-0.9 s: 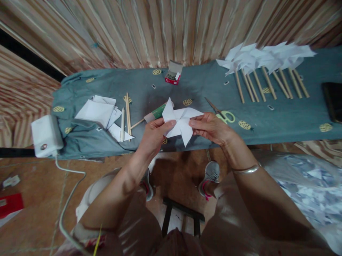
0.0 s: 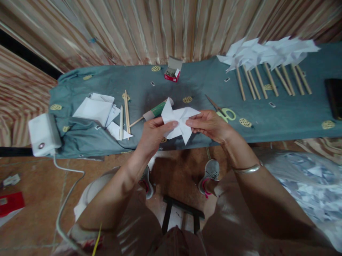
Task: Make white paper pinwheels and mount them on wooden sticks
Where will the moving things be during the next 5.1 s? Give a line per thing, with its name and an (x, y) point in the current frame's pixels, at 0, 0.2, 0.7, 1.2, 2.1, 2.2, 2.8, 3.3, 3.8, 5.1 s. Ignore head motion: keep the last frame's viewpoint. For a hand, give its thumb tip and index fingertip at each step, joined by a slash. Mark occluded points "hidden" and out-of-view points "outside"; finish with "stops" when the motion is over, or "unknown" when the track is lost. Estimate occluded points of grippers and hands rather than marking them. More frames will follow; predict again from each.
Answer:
white paper pinwheel: (179, 120) (179, 121) (178, 121) (177, 121) (178, 122) (178, 123) (176, 123) (137, 106) (141, 113) (159, 119)
left hand: (180, 123)/(177, 121) (181, 123)/(177, 121) (180, 123)/(176, 123) (179, 125)/(176, 123) (179, 126)/(176, 123) (179, 126)/(175, 123) (176, 125)/(174, 123) (141, 104)/(133, 110) (144, 115)/(139, 114) (161, 121)/(158, 122)
right hand: (184, 125)/(186, 124) (183, 126)/(185, 124) (182, 128)/(185, 125) (182, 128)/(185, 125) (181, 131)/(184, 126) (181, 131)/(185, 126) (180, 129)/(185, 126) (185, 114)/(181, 114) (176, 121)/(174, 123) (186, 124)/(180, 126)

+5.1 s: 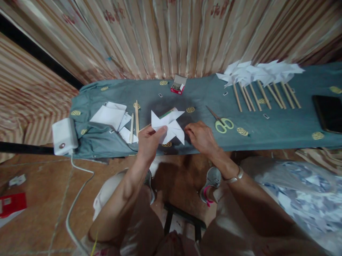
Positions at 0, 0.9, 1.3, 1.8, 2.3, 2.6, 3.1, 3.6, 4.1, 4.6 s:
white paper pinwheel: (168, 125) (178, 123) (178, 124) (177, 124) (177, 124) (177, 125) (177, 125) (177, 125) (178, 126) (181, 127)
left hand: (169, 128)/(166, 128) (180, 124)/(178, 124) (181, 124)/(179, 124) (180, 125)/(178, 124) (181, 125)/(178, 123) (181, 126)/(179, 124) (181, 126)/(178, 126) (182, 127)/(179, 125) (181, 127)/(178, 125) (184, 127)/(180, 128)
right hand: (189, 130)/(184, 133) (182, 127)/(182, 127) (181, 128)/(182, 125) (181, 128)/(181, 126) (181, 128)/(181, 126) (180, 127)/(181, 127) (179, 128)/(181, 129) (180, 128)/(181, 128) (180, 128)/(187, 113) (181, 126)/(186, 115)

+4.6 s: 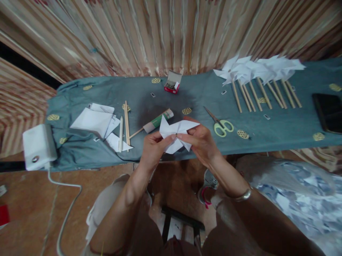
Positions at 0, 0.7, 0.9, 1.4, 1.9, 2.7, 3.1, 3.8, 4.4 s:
white paper pinwheel: (177, 134) (176, 135) (176, 135) (177, 133) (186, 129) (194, 125) (189, 146) (181, 150) (184, 149)
wooden stick: (139, 131) (139, 131) (139, 131) (139, 131) (141, 125) (144, 116) (170, 154) (178, 150) (179, 153)
metal thumbtack: (176, 135) (175, 135) (175, 135) (176, 133) (186, 128) (194, 125) (190, 145) hidden hidden
left hand: (180, 135)/(175, 135) (177, 135)/(174, 133) (177, 135)/(175, 132) (174, 135)/(172, 132) (139, 125)/(140, 121) (137, 130)/(141, 125) (170, 168)/(168, 162) (177, 162)/(177, 159) (181, 158)/(178, 157)
right hand: (177, 134)/(182, 119) (174, 135)/(182, 119) (174, 136)/(182, 120) (176, 133)/(183, 122) (186, 128)/(190, 118) (195, 126)/(199, 116) (192, 146)/(187, 126) (185, 152)/(187, 132) (190, 150)/(187, 133)

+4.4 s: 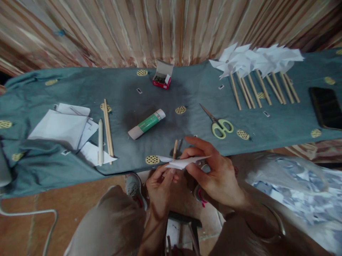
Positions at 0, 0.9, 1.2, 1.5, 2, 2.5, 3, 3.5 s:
white paper pinwheel: (181, 162) (176, 157) (176, 156) (176, 156) (175, 155) (176, 155) (176, 155) (175, 150)
right hand: (188, 162)/(184, 141) (186, 155)/(181, 140) (186, 157)/(179, 139) (186, 156)/(180, 139) (185, 155)/(178, 137) (186, 156)/(177, 139) (186, 156)/(180, 139) (178, 148)/(180, 137)

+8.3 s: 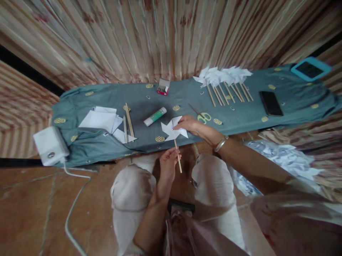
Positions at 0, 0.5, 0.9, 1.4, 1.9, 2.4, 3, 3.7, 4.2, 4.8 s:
wooden stick: (177, 153) (176, 151) (175, 149) (175, 138) (177, 142) (177, 142) (177, 141) (177, 143) (176, 151) (177, 153)
left hand: (181, 150)/(178, 151) (180, 148)/(176, 148) (178, 146)/(175, 145) (178, 141)/(177, 143) (178, 144)/(179, 145) (178, 145)/(179, 146) (178, 144)/(179, 145) (178, 147)/(179, 148) (178, 150)/(177, 149) (180, 151)/(178, 151)
right hand: (171, 130)/(172, 127) (174, 127)/(176, 124) (175, 126)/(177, 121) (182, 129)/(182, 124) (185, 130)/(182, 123) (185, 128)/(183, 122) (185, 127)/(183, 122) (181, 126)/(183, 122) (176, 130)/(176, 127) (176, 131)/(177, 128)

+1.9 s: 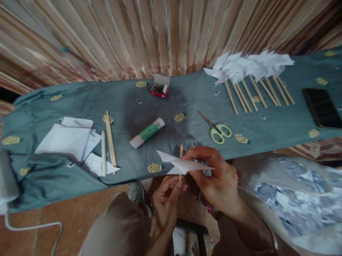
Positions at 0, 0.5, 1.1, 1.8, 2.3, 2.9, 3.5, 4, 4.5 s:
white paper pinwheel: (182, 164) (183, 161) (184, 160) (182, 154) (178, 154) (179, 150) (177, 153) (185, 173) (187, 176)
wooden stick: (180, 175) (181, 174) (180, 174) (181, 175) (178, 190) (181, 196) (181, 199) (175, 176) (177, 170)
left hand: (182, 181)/(183, 179) (182, 182)/(183, 180) (182, 181)/(184, 179) (183, 185)/(184, 183) (182, 190)/(180, 184) (186, 196)/(182, 188) (185, 191)/(179, 178) (180, 183)/(176, 175) (180, 178)/(179, 179)
right hand: (194, 164)/(189, 157) (195, 161)/(191, 155) (195, 160)/(192, 154) (187, 154)/(190, 147) (179, 154)/(179, 147) (179, 152)/(180, 147) (179, 153)/(178, 146) (193, 173)/(195, 166) (200, 175)/(196, 173)

